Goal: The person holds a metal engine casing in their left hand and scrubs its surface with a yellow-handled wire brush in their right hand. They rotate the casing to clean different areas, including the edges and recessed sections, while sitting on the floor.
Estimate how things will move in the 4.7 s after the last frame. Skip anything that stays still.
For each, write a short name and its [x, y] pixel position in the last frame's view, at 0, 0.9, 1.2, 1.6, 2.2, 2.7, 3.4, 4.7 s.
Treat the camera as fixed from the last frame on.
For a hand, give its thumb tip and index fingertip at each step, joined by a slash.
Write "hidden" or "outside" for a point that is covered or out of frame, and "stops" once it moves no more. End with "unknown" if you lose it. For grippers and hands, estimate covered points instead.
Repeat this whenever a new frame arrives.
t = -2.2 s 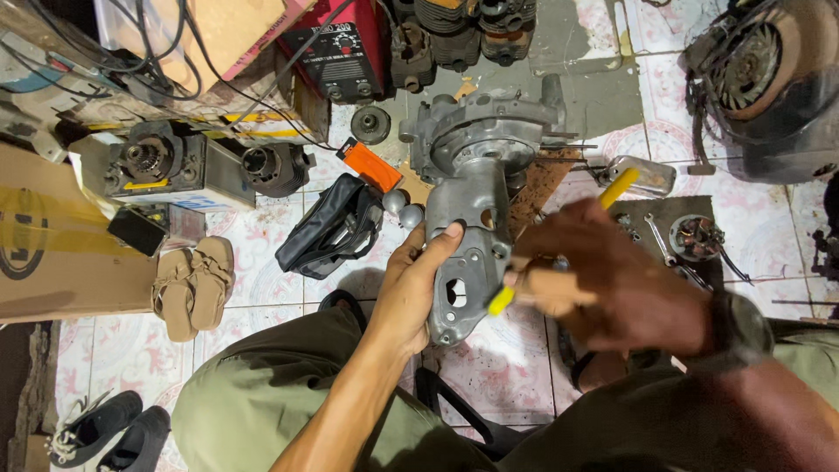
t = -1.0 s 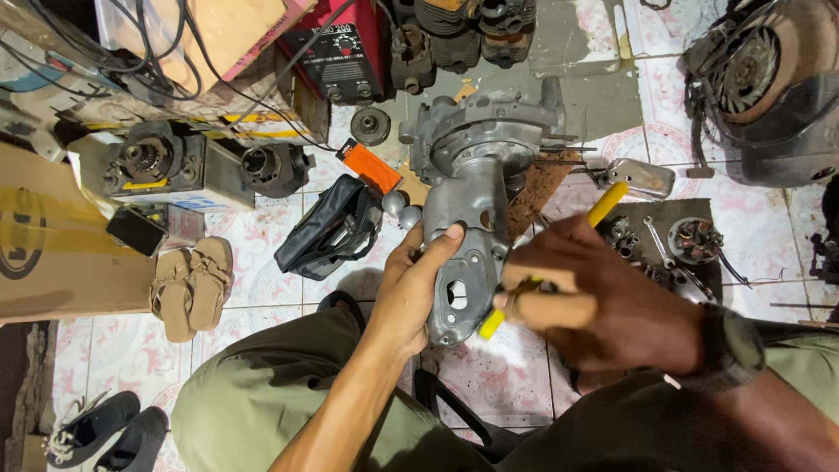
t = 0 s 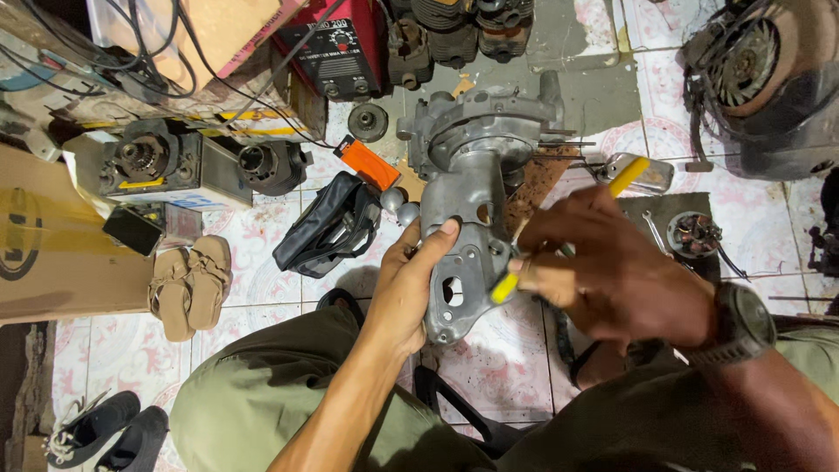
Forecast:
grey metal engine casing: [465, 245] [470, 249] [468, 246] [458, 241] [448, 234] [444, 229] [433, 211] [430, 211]
yellow-handled wire brush: [564, 236] [549, 263] [548, 265] [564, 236] [559, 233] [550, 248] [553, 247] [541, 260]
left hand: [452, 229]/[458, 219] [458, 230]/[461, 222] [456, 228]/[459, 222] [444, 221]/[448, 218] [428, 213]/[436, 207] [427, 212]/[420, 197] [420, 212]/[399, 190] [414, 211]/[394, 186]
right hand: [555, 299]/[526, 291] [526, 317]/[526, 311] [515, 312]/[522, 314] [549, 289]/[525, 289] [519, 272]/[526, 274] [524, 300]/[516, 297] [537, 302]/[528, 298] [512, 306]/[515, 296]

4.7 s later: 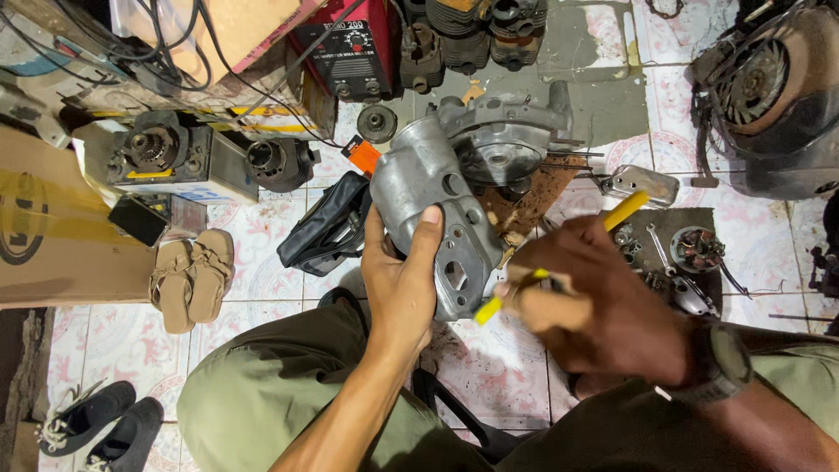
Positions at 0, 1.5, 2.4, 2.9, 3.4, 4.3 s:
grey metal engine casing: [443, 212] [405, 202] [431, 248] [435, 248] [437, 253] [440, 255]
yellow-handled wire brush: [553, 265] [553, 261] [567, 262] [552, 278] [543, 290] [540, 292]
left hand: [428, 212]/[407, 186] [411, 212]/[365, 203] [411, 214]/[393, 201] [419, 213]/[405, 211] [422, 216]/[401, 220] [425, 218]/[410, 224]
right hand: [522, 310]/[526, 299] [526, 312]/[524, 302] [512, 285]/[522, 266] [500, 298]/[513, 311] [491, 306]/[491, 312] [478, 303]/[499, 319]

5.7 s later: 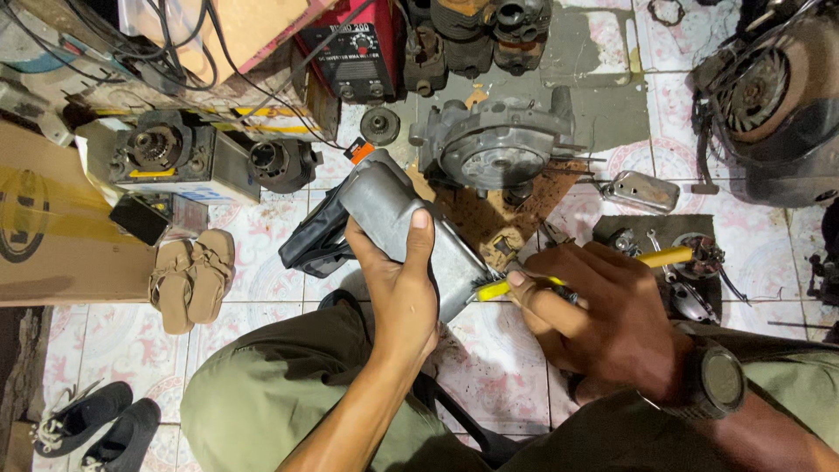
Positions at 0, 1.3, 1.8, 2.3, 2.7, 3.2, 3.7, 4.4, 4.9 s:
grey metal engine casing: [406, 226] [415, 202] [418, 201] [413, 191] [406, 191] [410, 194] [424, 197] [431, 200] [420, 196]
yellow-handled wire brush: [572, 277] [524, 311] [515, 320] [496, 351] [513, 341] [508, 336] [513, 329] stops
left hand: [417, 218]/[372, 197] [403, 223]/[398, 197] [401, 222]/[406, 227] [388, 223]/[401, 224] [374, 222]/[395, 226] [387, 236]/[400, 221] [407, 242]/[409, 221] [413, 243]/[415, 228] [406, 241]/[407, 225]
right hand: [524, 295]/[519, 286] [496, 312]/[506, 300] [491, 314]/[504, 307] [470, 345]/[484, 338] [489, 343]/[504, 327] [489, 333]/[498, 328] [492, 323]/[506, 324] [494, 320]/[506, 316] [494, 328]/[505, 319]

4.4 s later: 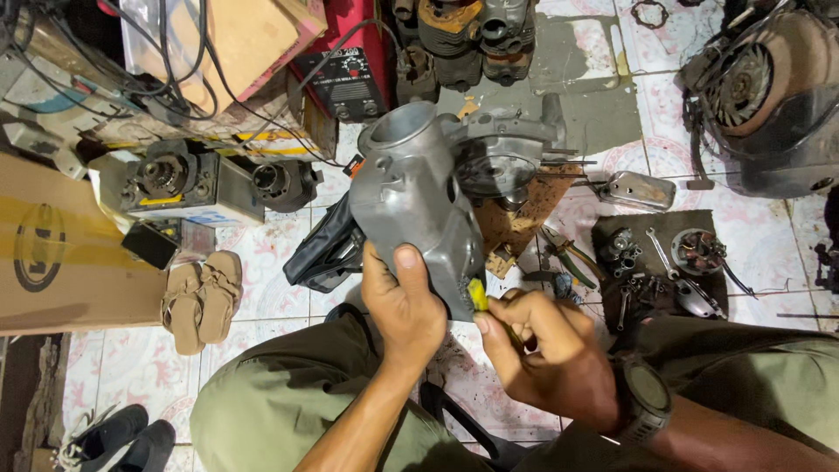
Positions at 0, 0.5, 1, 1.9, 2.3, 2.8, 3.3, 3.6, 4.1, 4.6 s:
grey metal engine casing: [418, 211] [407, 208] [415, 215] [422, 217] [429, 223] [426, 223] [443, 234] [460, 254] [468, 258] [462, 253]
yellow-handled wire brush: [506, 328] [505, 334] [509, 320] [513, 318] [511, 310] [517, 314] [557, 278] [571, 264] [587, 259] [583, 251]
left hand: [401, 252]/[405, 238] [395, 250]/[397, 235] [411, 251]/[414, 242] [421, 247]/[421, 238] [432, 251]/[434, 257] [406, 256]/[422, 280] [439, 261]/[447, 258] [430, 255]/[437, 288] [440, 254]/[439, 289] [437, 252]/[434, 287]
right hand: [485, 324]/[497, 320] [485, 331]/[495, 322] [485, 309]/[498, 306] [488, 310]/[506, 309] [489, 302]/[501, 294] [490, 304]/[510, 306] [529, 266]/[545, 252] [547, 284]/[512, 292] [537, 298]/[535, 292] [562, 286]/[547, 302]

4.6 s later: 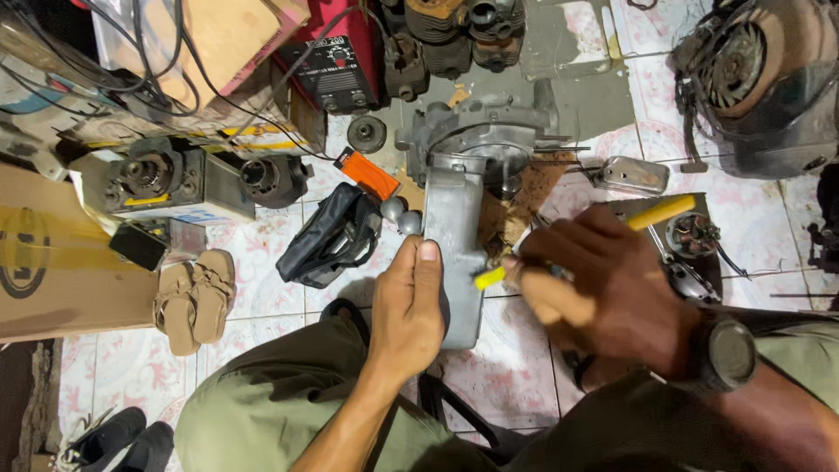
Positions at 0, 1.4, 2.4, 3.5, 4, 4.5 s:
yellow-handled wire brush: [577, 244] [556, 274] [589, 239] [591, 236] [590, 238] [572, 254]
left hand: [428, 249]/[426, 285] [435, 253]/[437, 287] [434, 252]/[436, 290] [404, 270]/[473, 249] [404, 276]/[475, 255] [395, 279]/[470, 267]
right hand: [556, 279]/[541, 297] [516, 294]/[509, 316] [541, 280]/[526, 281] [542, 266]/[534, 281] [536, 270]/[519, 272] [536, 285]/[515, 288]

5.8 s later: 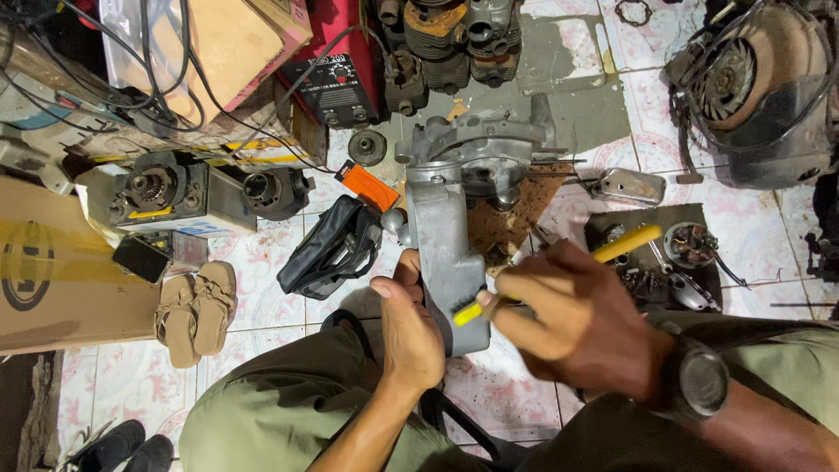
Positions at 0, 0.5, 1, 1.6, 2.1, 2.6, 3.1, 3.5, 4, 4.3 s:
yellow-handled wire brush: [556, 275] [567, 259] [578, 248] [565, 261] [574, 251] [557, 271] [543, 293] [575, 254] [596, 232] [590, 238]
left hand: [376, 290]/[442, 281] [361, 288]/[431, 269] [356, 289]/[433, 250] [358, 288]/[422, 233] [354, 288]/[434, 246] [353, 287]/[431, 251] [354, 286]/[431, 263] [355, 288]/[431, 237] [510, 329]/[459, 262] [490, 311]/[467, 266]
right hand: [513, 301]/[493, 306] [520, 294]/[512, 300] [537, 277]/[527, 291] [529, 297]/[519, 309] [538, 294]/[534, 296] [519, 293]/[512, 316] [479, 320]/[499, 337] [541, 287]/[533, 302] [561, 263]/[529, 265] [562, 283]/[527, 273]

